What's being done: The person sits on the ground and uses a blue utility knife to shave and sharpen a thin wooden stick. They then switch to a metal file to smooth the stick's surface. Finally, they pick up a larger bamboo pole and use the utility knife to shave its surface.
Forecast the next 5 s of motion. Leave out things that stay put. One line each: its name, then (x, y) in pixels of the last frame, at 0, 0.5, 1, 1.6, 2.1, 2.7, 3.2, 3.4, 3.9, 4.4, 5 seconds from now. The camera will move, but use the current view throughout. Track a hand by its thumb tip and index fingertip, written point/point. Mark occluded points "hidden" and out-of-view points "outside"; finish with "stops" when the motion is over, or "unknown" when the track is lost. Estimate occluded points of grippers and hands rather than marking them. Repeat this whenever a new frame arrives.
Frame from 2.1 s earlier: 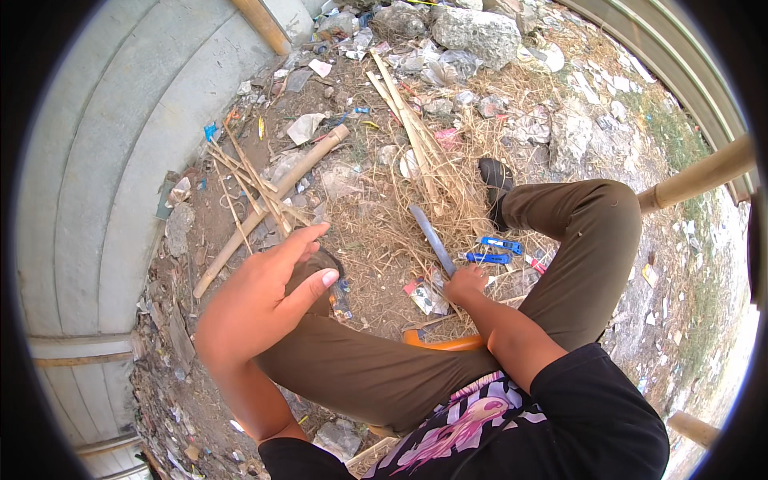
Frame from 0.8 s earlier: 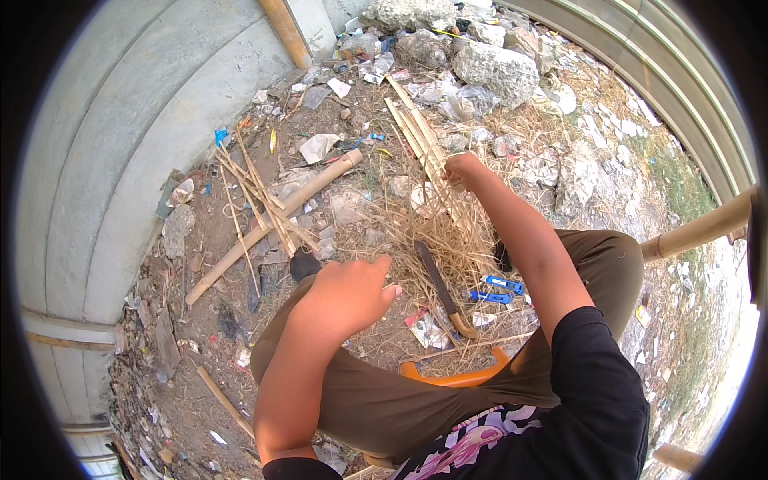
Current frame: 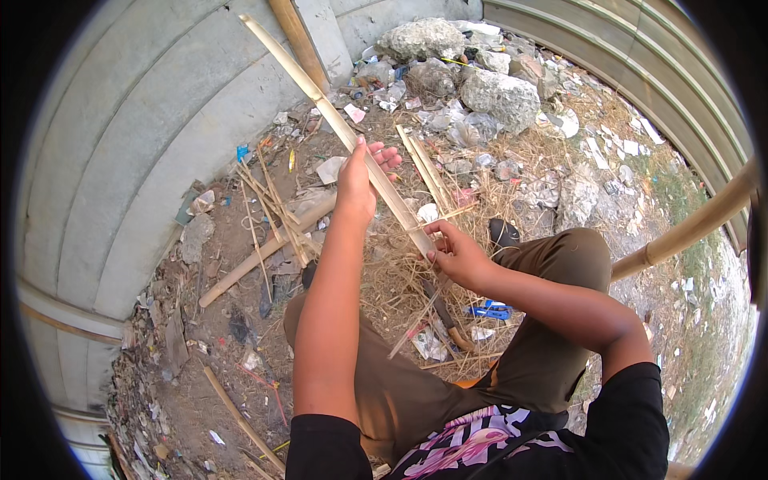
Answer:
wide split bamboo slat: (434, 180) (434, 180) (434, 180) (434, 180) (434, 180) (434, 180) (434, 180) (439, 203) (440, 131) (315, 167) (337, 188)
narrow split bamboo slat: (350, 139) (239, 169) (378, 157) (388, 178) stops
left hand: (364, 142)/(377, 152) (228, 157)/(262, 158) (374, 177)/(341, 183) (361, 208)/(323, 186) (362, 231)/(334, 201) (346, 240)/(319, 213) (367, 241)/(343, 213) (366, 241)/(341, 212) (361, 194)/(335, 177) (315, 181)/(337, 162) (327, 216)/(369, 193)
right hand: (428, 251)/(425, 235) (479, 225)/(476, 217) (474, 223)/(474, 230) (485, 278)/(490, 271) (395, 346)/(385, 337) (470, 268)/(476, 264) (463, 278)/(467, 272) (458, 258)/(466, 258) (430, 125)/(437, 136) (374, 266)/(377, 257) (391, 201)/(387, 191)

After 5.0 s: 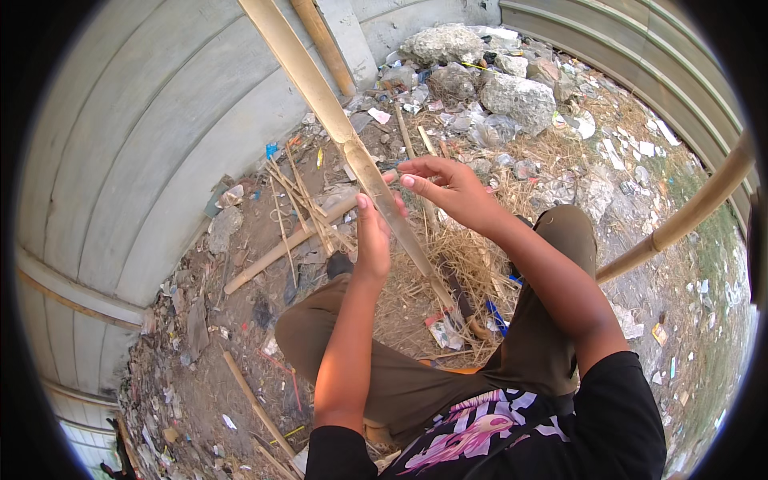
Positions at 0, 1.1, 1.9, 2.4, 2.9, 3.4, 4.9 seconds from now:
wide split bamboo slat: (364, 170) (349, 157) (261, 180) (233, 233) (237, 224) (238, 231) (390, 194)
blue utility knife: (497, 318) (497, 318) (497, 318) (497, 318) (500, 260) (496, 173) (435, 238)
left hand: (354, 193)/(392, 177) (331, 177)/(379, 176) (256, 189)/(295, 177) (215, 230)/(232, 220) (222, 221)/(237, 213) (214, 234)/(230, 220) (388, 172)/(367, 163)
right hand: (411, 182)/(408, 175) (397, 219)/(393, 189) (448, 265)/(414, 243) (490, 309)/(494, 303) (492, 311)/(494, 308) (490, 201)/(494, 197) (413, 259)/(421, 263)

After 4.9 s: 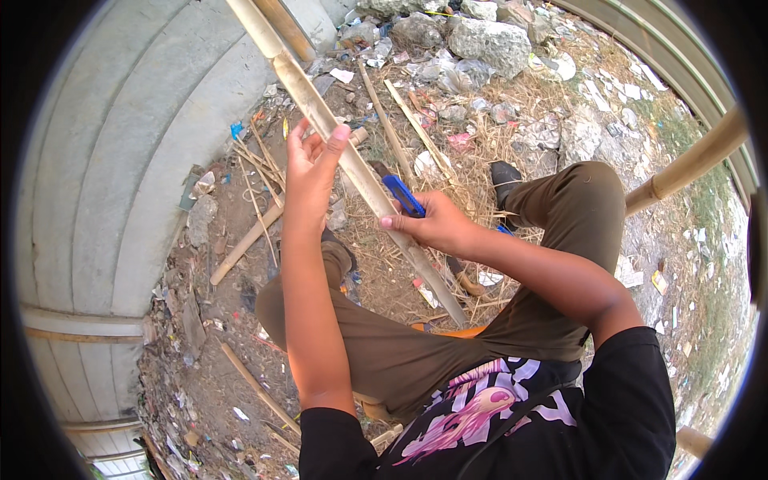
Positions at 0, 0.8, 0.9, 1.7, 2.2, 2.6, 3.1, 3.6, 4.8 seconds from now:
wide split bamboo slat: (348, 156) (434, 114) (431, 119) (394, 180) (356, 192) (276, 240) (323, 251) (403, 249) (404, 217)
blue utility knife: (404, 197) (475, 117) (471, 117) (425, 188) (439, 184) (412, 255) (462, 204) (559, 85) (442, 125)
left hand: (337, 132)/(318, 126) (412, 200)/(411, 192) (429, 204)/(426, 197) (412, 230)/(413, 198) (370, 242)/(392, 244) (292, 244)/(307, 239) (318, 317)/(322, 311) (387, 270)/(381, 290) (408, 218)/(422, 234)
right hand: (382, 223)/(392, 226) (431, 133)/(431, 138) (427, 135)/(428, 140) (409, 192)/(413, 193) (422, 201)/(433, 202) (403, 288)/(417, 282) (446, 250)/(445, 240) (516, 112)/(510, 110) (433, 134)/(452, 135)

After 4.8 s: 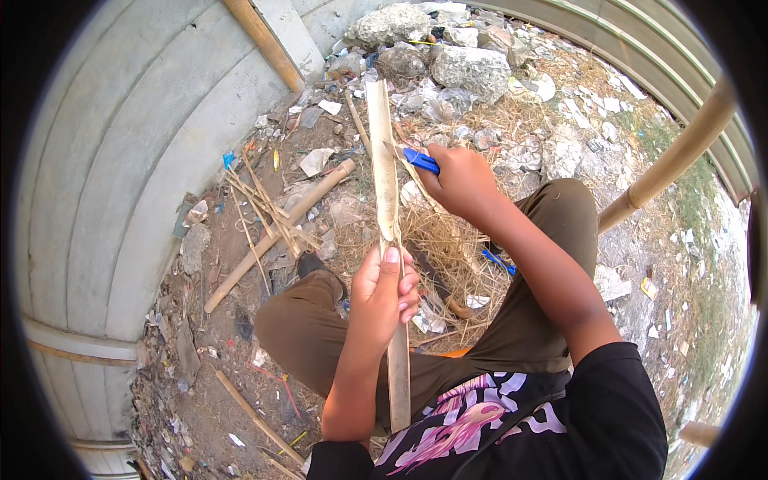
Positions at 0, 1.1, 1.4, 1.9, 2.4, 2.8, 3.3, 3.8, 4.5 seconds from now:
wide split bamboo slat: (390, 246) (420, 264) (388, 258) (384, 256) (380, 254) (390, 252) (389, 252) (431, 268) (391, 262)
blue utility knife: (421, 161) (483, 139) (416, 250) (407, 229) (403, 228) (414, 220) (414, 203) (467, 112) (419, 232)
left hand: (394, 247)/(407, 261) (425, 284)/(437, 297) (390, 268)/(405, 280) (381, 255)/(396, 268) (380, 251)/(394, 263) (390, 253)/(404, 266) (392, 261)/(406, 277) (442, 294)/(450, 311) (391, 276)/(409, 292)
right hand: (416, 166)/(434, 167) (463, 153)/(466, 170) (413, 236)/(425, 239) (411, 218)/(419, 210) (405, 214)/(420, 218) (416, 213)/(427, 217) (421, 195)/(426, 188) (473, 120)/(480, 128) (418, 215)/(432, 224)

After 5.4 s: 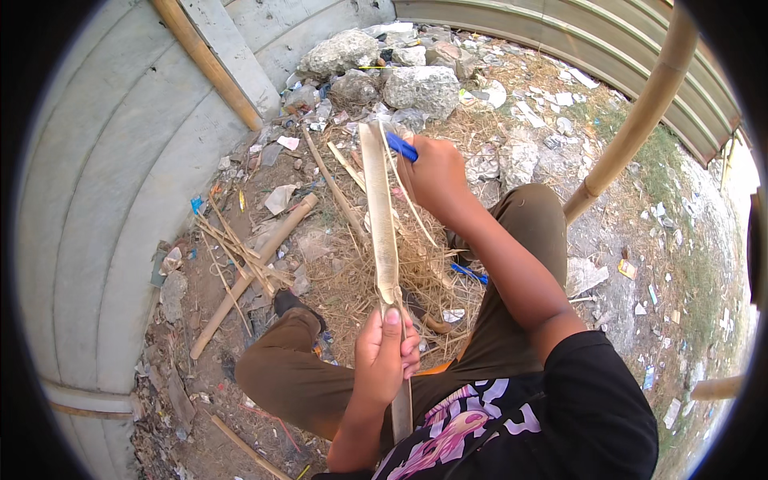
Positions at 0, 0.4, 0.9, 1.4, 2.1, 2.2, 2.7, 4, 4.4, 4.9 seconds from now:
wide split bamboo slat: (389, 292) (382, 300) (362, 300) (392, 298) (345, 305) (345, 304) (342, 302) (367, 308) (371, 310) (376, 309)
blue utility knife: (402, 148) (441, 147) (383, 236) (401, 138) (369, 286) (369, 283) (360, 265) (382, 248) (381, 229) (421, 206)
left hand: (395, 313)/(410, 328) (386, 319)/(402, 331) (361, 313)/(380, 328) (406, 323)/(417, 339) (347, 313)/(363, 319) (348, 312)/(364, 321) (347, 312)/(363, 322) (370, 324)/(387, 334) (373, 324)/(389, 339) (378, 327)/(396, 338)
right hand: (407, 147)/(414, 155) (423, 156)/(432, 182) (380, 220)/(391, 223) (410, 144)/(420, 153) (372, 272)/(387, 274) (371, 267)/(386, 269) (369, 250)/(373, 242) (378, 236)/(389, 246) (381, 219)/(386, 215) (410, 206)/(421, 223)

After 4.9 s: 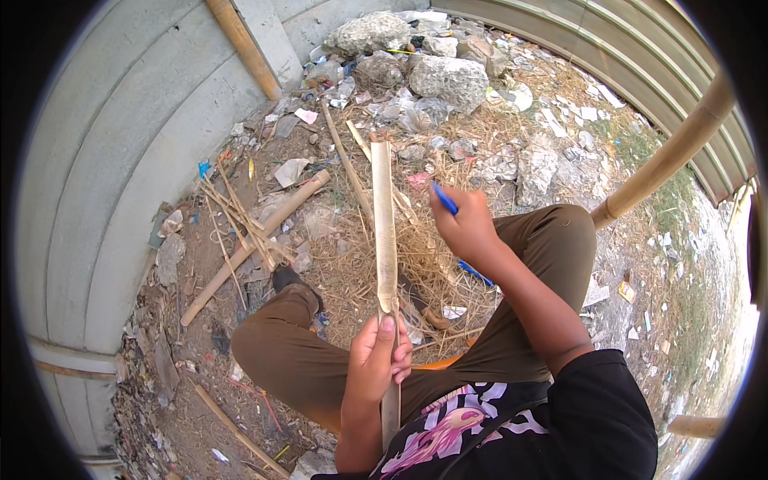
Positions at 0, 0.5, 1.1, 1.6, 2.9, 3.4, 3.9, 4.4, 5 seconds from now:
wide split bamboo slat: (388, 300) (388, 296) (372, 296) hidden (388, 298) (437, 312) (391, 301) (378, 298) (370, 301)
blue utility knife: (445, 199) (415, 283) (397, 285) (396, 291) (413, 230) (486, 115) (426, 243) (403, 284) (395, 286)
left hand: (388, 318)/(404, 332) (388, 316)/(402, 330) (376, 312)/(389, 326) unknown
right hand: (435, 197)/(443, 217) (412, 260)/(424, 276) (398, 262)/(411, 274) (392, 273)/(407, 281) (417, 225)/(426, 231) (476, 123)/(483, 145) (421, 233)/(433, 242) (399, 258)/(415, 264) (386, 264)/(405, 270)

